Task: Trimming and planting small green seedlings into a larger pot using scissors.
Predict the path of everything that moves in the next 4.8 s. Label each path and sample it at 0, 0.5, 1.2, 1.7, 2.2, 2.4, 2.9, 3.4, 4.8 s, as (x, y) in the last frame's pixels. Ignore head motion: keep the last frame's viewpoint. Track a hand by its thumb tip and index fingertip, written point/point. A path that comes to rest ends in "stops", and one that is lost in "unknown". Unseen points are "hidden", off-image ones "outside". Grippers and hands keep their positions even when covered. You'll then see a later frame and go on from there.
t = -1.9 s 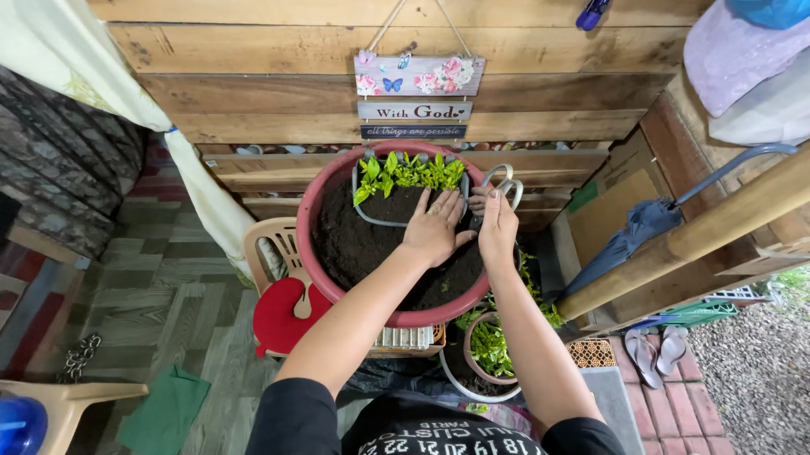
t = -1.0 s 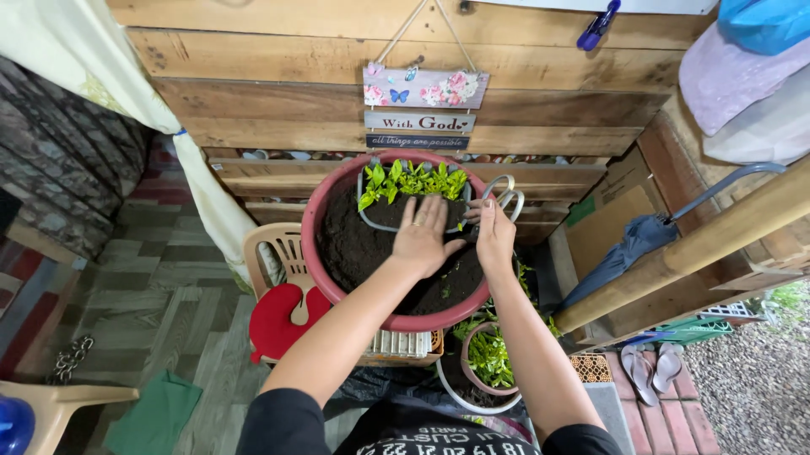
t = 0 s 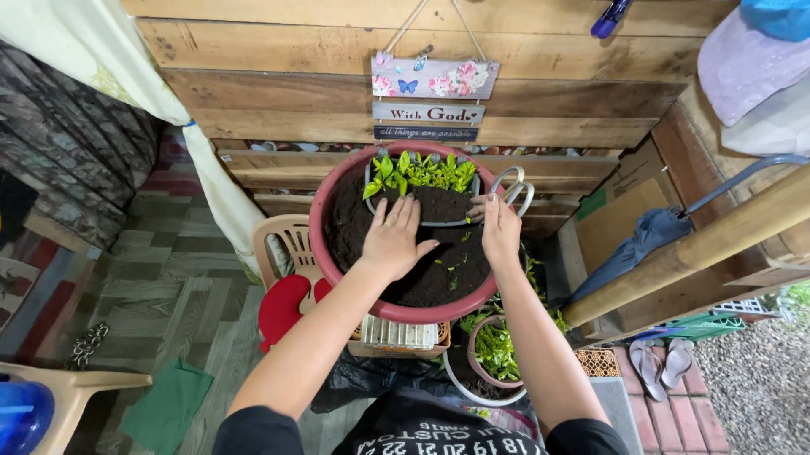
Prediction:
left hand: (435, 244)/(413, 200) (436, 227)/(414, 187) (434, 235)/(416, 193) (441, 237)/(428, 199) (452, 239)/(445, 198) (450, 237)/(444, 201) (448, 238)/(445, 193) (444, 243)/(415, 198) (427, 224)/(436, 200)
right hand: (493, 195)/(476, 200) (492, 197)/(476, 202) (491, 198)/(473, 203) (491, 197)/(473, 202) (495, 196)/(475, 203) (488, 198)/(477, 202) (465, 219)/(466, 212) (483, 207)/(485, 201) (448, 235)/(451, 232)

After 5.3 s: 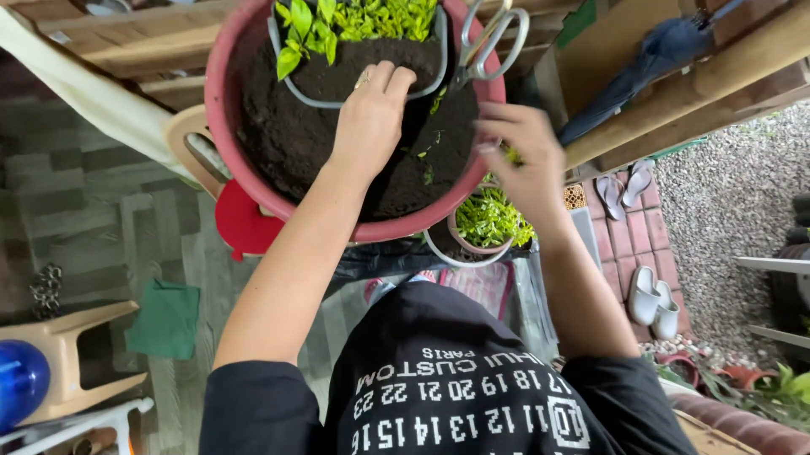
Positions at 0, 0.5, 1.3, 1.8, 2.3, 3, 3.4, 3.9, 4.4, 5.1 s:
gray-handled scissors: (485, 45) (485, 45) (485, 45) (485, 45) (485, 45) (485, 45) (485, 45) (485, 45) (479, 27) (489, 52)
yellow-green leafy seedling bunch: hidden (509, 202) (510, 204) (516, 185) (524, 70) (469, 3) (469, 37) (407, 34) (393, 27) (373, 34)
small green leafy sprig: hidden hidden hidden hidden (477, 139) (386, 42) (404, 40) hidden hidden hidden
left hand: (398, 98)/(407, 83) (423, 86)/(400, 93) (418, 83)/(398, 93) (416, 80)/(396, 90) (420, 91)/(419, 81) (384, 56)/(389, 48) (403, 74)/(407, 59) (400, 81)/(394, 70) (385, 72)/(379, 53) (366, 49)/(375, 37)
right hand: (482, 154)/(479, 134) (491, 227)/(506, 231) (499, 239)/(513, 232) (526, 213)/(521, 205) (533, 118)/(524, 104) (470, 60)/(465, 31) (457, 90)/(453, 68) (408, 104)/(404, 82) (481, 60)/(469, 39) (491, 66)/(492, 61)

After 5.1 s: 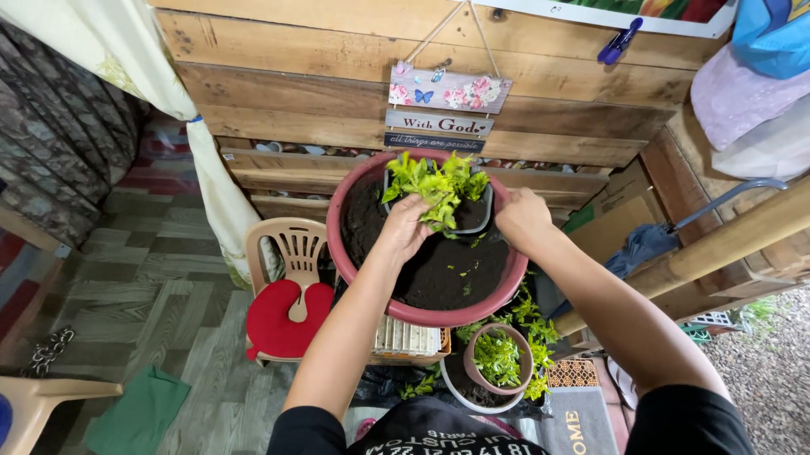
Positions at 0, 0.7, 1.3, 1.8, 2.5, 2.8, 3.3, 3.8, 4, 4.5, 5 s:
gray-handled scissors: (508, 215) (516, 233) (514, 235) (517, 246) (522, 244) (515, 247) (505, 254) (504, 253) (503, 252) (512, 241) (509, 244)
yellow-green leafy seedling bunch: (438, 192) (437, 195) (445, 197) (446, 202) (434, 195) (450, 198) (450, 207) (449, 207) (449, 206) (446, 199) (458, 193)
small green leafy sprig: hidden hidden hidden hidden (468, 211) (463, 231) (453, 243) (451, 244) (451, 244) (457, 227) (452, 265)
left hand: (431, 200)/(438, 194) (437, 210)/(437, 205) (444, 215)/(445, 208) (446, 220)/(447, 211) (431, 217)/(440, 208) (459, 219)/(454, 222) (452, 229)/(453, 224) (452, 227)/(453, 225) (451, 228)/(453, 224) (436, 208)/(430, 197) (446, 206)/(442, 196)
right hand: (513, 223)/(513, 221) (526, 262)/(536, 245) (508, 261)/(525, 252) (515, 269)/(523, 262) (517, 260)/(532, 267) (510, 266)/(523, 268) (498, 271)/(515, 275) (495, 270)/(515, 272) (493, 271)/(513, 272) (502, 254)/(509, 258) (501, 269)/(515, 262)

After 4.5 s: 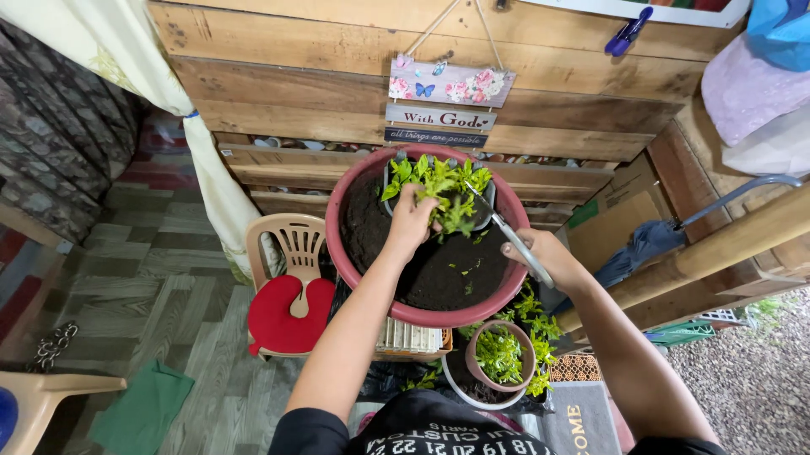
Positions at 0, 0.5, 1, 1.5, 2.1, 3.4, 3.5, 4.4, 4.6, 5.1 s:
gray-handled scissors: (511, 236) (507, 240) (506, 239) (502, 246) (498, 245) (533, 212) stops
yellow-green leafy seedling bunch: (445, 192) (457, 187) (462, 191) (469, 201) (459, 198) (465, 232) (486, 232) (488, 212) (488, 212) (468, 191)
small green leafy sprig: (457, 221) (453, 260) stops
left hand: (435, 202)/(429, 191) (445, 200)/(440, 190) (453, 205)/(452, 197) (451, 216)/(454, 212) (448, 215)/(446, 216) (465, 224)/(461, 207) (472, 225)/(468, 206) (448, 205)/(453, 200) (471, 222)/(474, 203) (478, 214)/(477, 210)
right hand: (502, 249)/(509, 252) (501, 265)/(515, 257) (500, 261)/(521, 264) (494, 266)/(516, 263) (491, 261)/(506, 269) (479, 223)/(477, 211) (509, 228)/(508, 216) (522, 319)/(519, 316) (515, 340)/(513, 333) (562, 257)/(562, 250)

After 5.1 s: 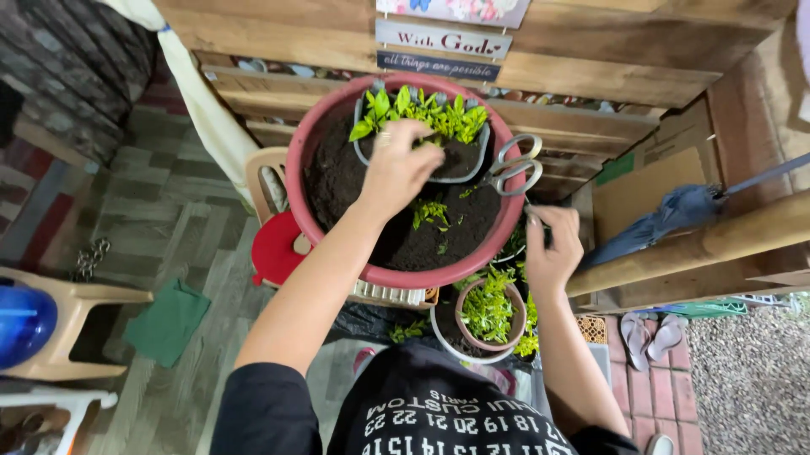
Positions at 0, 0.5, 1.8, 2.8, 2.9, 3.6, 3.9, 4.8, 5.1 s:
yellow-green leafy seedling bunch: (428, 134) (380, 115) (415, 136) (423, 132) (423, 131) (426, 132) (444, 133) (425, 131) (424, 130)
left hand: (438, 163)/(436, 157) (364, 128)/(364, 122) (416, 151)/(422, 143) (417, 156)/(421, 157) (416, 151)/(420, 153) (413, 152)/(422, 152) (426, 165)/(434, 167) (415, 155)/(410, 155) (416, 154)/(410, 153)
right hand: (534, 219)/(534, 211) (400, 159)/(399, 145) (433, 153)/(436, 142) (428, 155)/(432, 152) (427, 154)/(429, 152) (429, 153)/(432, 144) (427, 154)/(429, 142) (448, 149)/(447, 134) (421, 164)/(421, 146)

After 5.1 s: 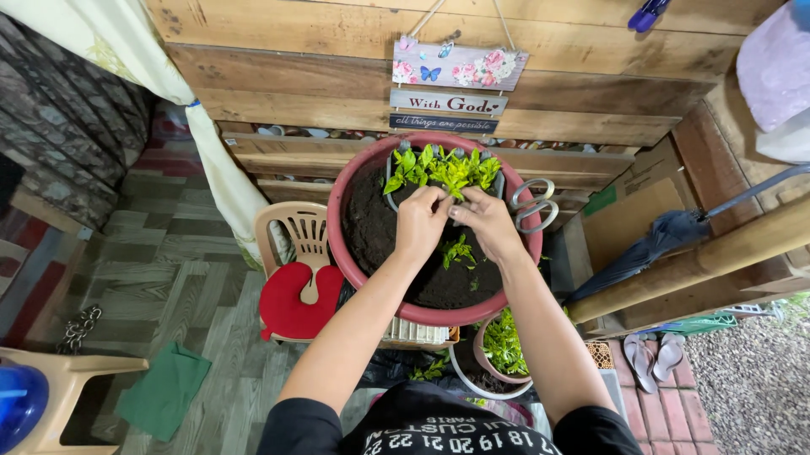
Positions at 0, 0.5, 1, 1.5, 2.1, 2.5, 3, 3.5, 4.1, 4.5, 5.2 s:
yellow-green leafy seedling bunch: (454, 178) (468, 180) (497, 172) (467, 170) (461, 174) stops
left hand: (451, 199)/(445, 199) (457, 211)/(451, 209) (452, 208)/(452, 193) (460, 215)/(452, 207) (457, 217)/(452, 212) (455, 216)/(451, 213) (454, 216)/(451, 212) (462, 222)/(455, 203) (462, 224)/(459, 201) (459, 215)/(453, 193) (470, 219)/(452, 194)
right hand: (453, 208)/(450, 192) (462, 202)/(463, 193) (500, 179)/(501, 166) (474, 185)/(472, 171) (466, 192)/(461, 181) (468, 193)/(465, 179) (464, 198)/(463, 185) (505, 196)/(488, 184) (480, 208)/(461, 192) (492, 205)/(476, 187) (480, 211)/(466, 198)

